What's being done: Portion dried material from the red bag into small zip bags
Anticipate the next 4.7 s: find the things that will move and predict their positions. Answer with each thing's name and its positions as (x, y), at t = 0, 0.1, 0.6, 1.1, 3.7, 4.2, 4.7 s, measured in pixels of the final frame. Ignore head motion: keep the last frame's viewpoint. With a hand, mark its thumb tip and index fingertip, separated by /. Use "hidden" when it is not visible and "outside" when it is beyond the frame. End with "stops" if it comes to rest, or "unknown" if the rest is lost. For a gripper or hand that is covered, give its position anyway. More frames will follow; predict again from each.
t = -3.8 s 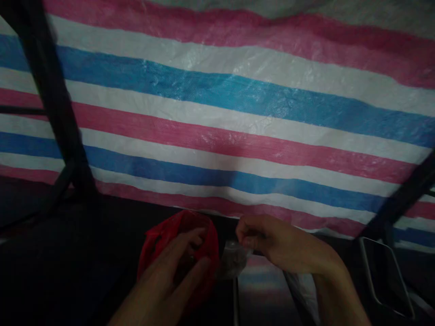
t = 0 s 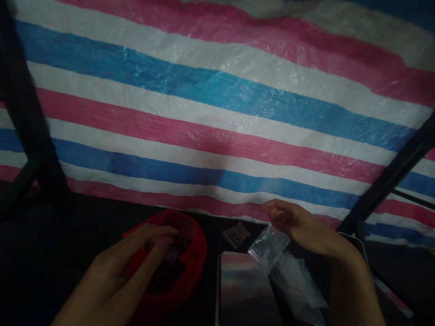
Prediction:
small clear zip bag: (268, 247) (245, 238) (181, 225) (161, 232) hidden (141, 244) (159, 248)
left hand: (169, 242)/(169, 236) (187, 252)/(190, 239) (175, 236)/(171, 251) (151, 237)/(151, 246) unknown
right hand: (273, 225)/(260, 214) (254, 216)/(245, 202) (207, 204)/(202, 196) (172, 233)/(167, 212) (183, 251)/(171, 242) (176, 241)/(166, 233) (168, 245)/(148, 236)

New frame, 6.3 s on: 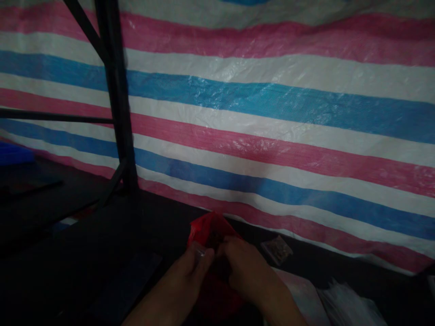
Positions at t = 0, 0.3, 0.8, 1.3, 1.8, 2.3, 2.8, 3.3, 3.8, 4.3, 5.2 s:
small clear zip bag: hidden (198, 246) (198, 246) (216, 248) (216, 239) (188, 234) (208, 258) (219, 253) (213, 253) outside outside
right hand: (231, 265)/(216, 262) (229, 275)/(207, 274) (233, 254)/(214, 237) (227, 253)/(200, 241) (230, 236)/(204, 226) (219, 258)/(208, 240) (221, 256)/(204, 243) (238, 236)/(222, 210) (233, 232)/(219, 211) (313, 277)/(298, 259) outside

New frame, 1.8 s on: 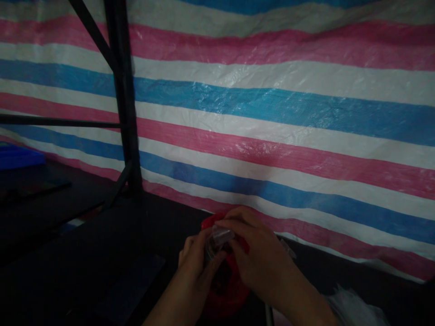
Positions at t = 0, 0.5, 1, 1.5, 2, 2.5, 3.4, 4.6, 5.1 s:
small clear zip bag: (219, 242) (192, 236) (212, 260) (222, 256) (216, 255) outside outside (282, 309) (185, 251)
left hand: (218, 248)/(219, 235) (208, 230)/(200, 219) (228, 267)/(208, 237) (227, 272)/(227, 239) (232, 263)/(233, 240) (232, 252)/(228, 229) (261, 272)/(263, 264) outside/(300, 292) (198, 252)/(185, 256)
right hand: (232, 239)/(207, 229) (222, 261)/(211, 242) (224, 258)/(207, 246) (240, 239)/(224, 213) (236, 235)/(222, 214) (316, 282)/(301, 263) outside (305, 318)/outside (213, 276)/(208, 268)

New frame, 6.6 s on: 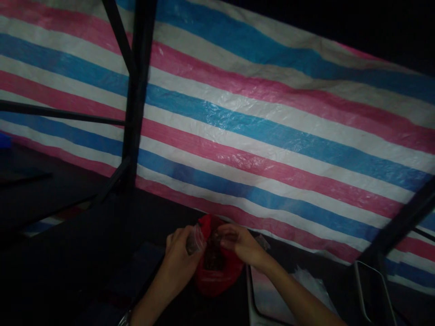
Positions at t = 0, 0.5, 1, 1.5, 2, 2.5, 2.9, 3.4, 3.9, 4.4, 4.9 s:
small clear zip bag: (194, 241) (202, 245) (207, 250) (207, 249) (186, 244) (195, 259) (187, 251) (207, 256) (206, 253) (192, 250) (234, 266)
left hand: (204, 242)/(200, 239) (198, 249)/(207, 235) (204, 253)/(211, 243) (211, 247)/(212, 238) (195, 234)/(196, 234) (197, 261)/(195, 259) (193, 254)/(192, 248) (205, 257)/(209, 254) (206, 252)/(209, 253) (195, 250)/(196, 245) (235, 275)/(232, 246)
right hand: (214, 242)/(214, 233) (215, 255)/(201, 238) (217, 252)/(199, 246) (218, 244)/(205, 233) (207, 256)/(209, 244) (223, 261)/(205, 254) (214, 262)/(206, 251) (215, 264)/(200, 251) (213, 259)/(204, 243) (218, 248)/(209, 232) (249, 252)/(246, 252)

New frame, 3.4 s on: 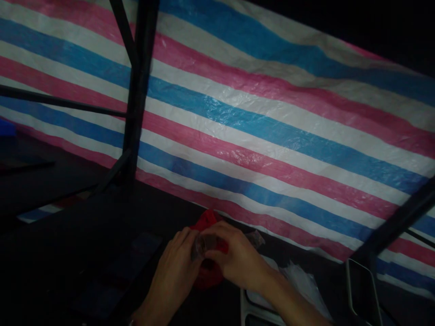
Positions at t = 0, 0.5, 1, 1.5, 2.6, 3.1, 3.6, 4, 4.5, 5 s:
small clear zip bag: (202, 246) (201, 244) (188, 240) (228, 257) (220, 247) (223, 249) (229, 252) (238, 253) (240, 274) (239, 274)
left hand: (200, 248)/(204, 246) (201, 243)/(204, 245) (191, 240)/(192, 235) (228, 266)/(226, 239) unknown
right hand: (209, 254)/(195, 241) (207, 249)/(199, 233) (213, 239)/(205, 224) (242, 243)/(240, 244) (214, 233)/(209, 242) (217, 236)/(212, 243) (234, 241)/(227, 241) (243, 251)/(233, 244) (247, 253)/(247, 269) (243, 252)/(238, 258)

